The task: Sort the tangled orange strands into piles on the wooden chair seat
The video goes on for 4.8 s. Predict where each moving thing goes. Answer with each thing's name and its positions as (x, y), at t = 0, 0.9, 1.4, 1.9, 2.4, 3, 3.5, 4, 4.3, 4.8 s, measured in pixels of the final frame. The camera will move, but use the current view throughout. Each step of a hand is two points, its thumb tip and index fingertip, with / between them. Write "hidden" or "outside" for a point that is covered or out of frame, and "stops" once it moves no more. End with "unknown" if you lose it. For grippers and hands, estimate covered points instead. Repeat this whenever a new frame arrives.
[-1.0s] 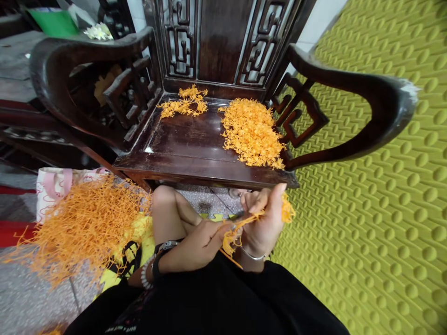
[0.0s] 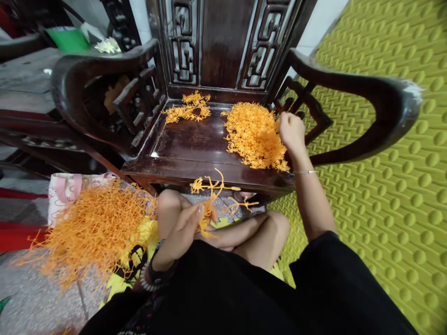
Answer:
orange plastic branching stem: (212, 200) (212, 185) (212, 178) (208, 171) (221, 178) (241, 194) (291, 206) (316, 206) (332, 218) (375, 254)

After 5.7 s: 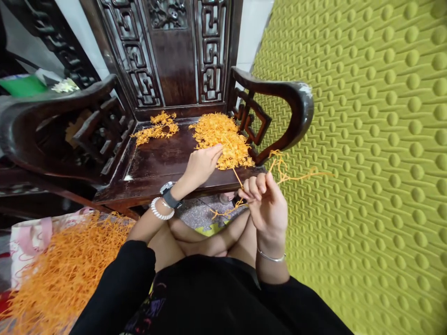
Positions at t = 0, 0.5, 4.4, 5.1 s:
orange plastic branching stem: (265, 179) (284, 201) hidden hidden
orange plastic flower sprig: hidden hidden (166, 80) (119, 123)
small tangle of orange flower sprigs: (156, 128) (156, 128) (164, 92) (208, 201)
left hand: (223, 152)/(229, 155) (208, 140)/(210, 142) (134, 39)/(137, 48) outside/(24, 21)
right hand: (267, 170)/(262, 193) (292, 197)/(272, 220) (221, 184)/(221, 173) unknown

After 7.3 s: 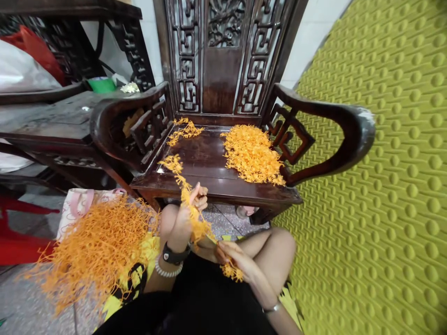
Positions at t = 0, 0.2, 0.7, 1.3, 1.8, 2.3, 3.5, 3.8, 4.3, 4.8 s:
orange plastic flower sprig: (198, 221) (202, 226) (196, 214) (220, 209) (212, 197) (217, 202) (201, 198) (204, 195) (203, 192) (212, 204)
left hand: (203, 186)/(200, 192) (199, 194)/(199, 192) (203, 210)/(212, 215) (225, 228)/(223, 201) (213, 202)/(213, 198) (217, 207)/(218, 214) (189, 205)/(193, 222) (203, 207)/(206, 215) (204, 203)/(209, 210) (204, 221)/(213, 232)
right hand: (221, 239)/(226, 258) (223, 253)/(228, 270) (234, 245)/(232, 231) (224, 206)/(222, 207) (217, 211)/(214, 207) (218, 210)/(219, 221) (250, 188)/(247, 190) (230, 167)/(234, 176) (210, 197)/(212, 207) unknown

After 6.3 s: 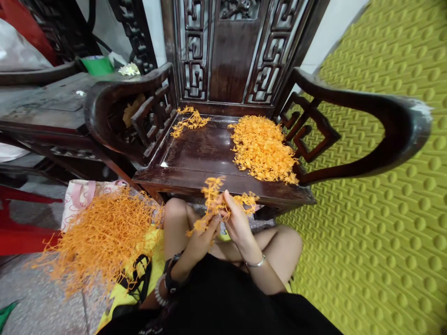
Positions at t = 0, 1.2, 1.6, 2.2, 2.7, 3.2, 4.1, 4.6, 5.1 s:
orange plastic flower sprig: (218, 205) (214, 203) (194, 190) (199, 203) (218, 209) (216, 219) (200, 238) (198, 237) (179, 219)
left hand: (220, 216)/(222, 225) (209, 212)/(208, 237) (191, 206)/(194, 227) (242, 242)/(222, 242) (236, 245)/(222, 256) (228, 235)/(216, 252) (214, 245)/(201, 269) (208, 248)/(196, 273) (180, 223)/(172, 249)
right hand: (226, 193)/(219, 202) (269, 199)/(247, 190) (234, 235)/(254, 167) (203, 217)/(211, 167) (272, 216)/(238, 182) (241, 221)/(233, 210) (292, 195)/(309, 228) (295, 185)/(311, 218) unknown

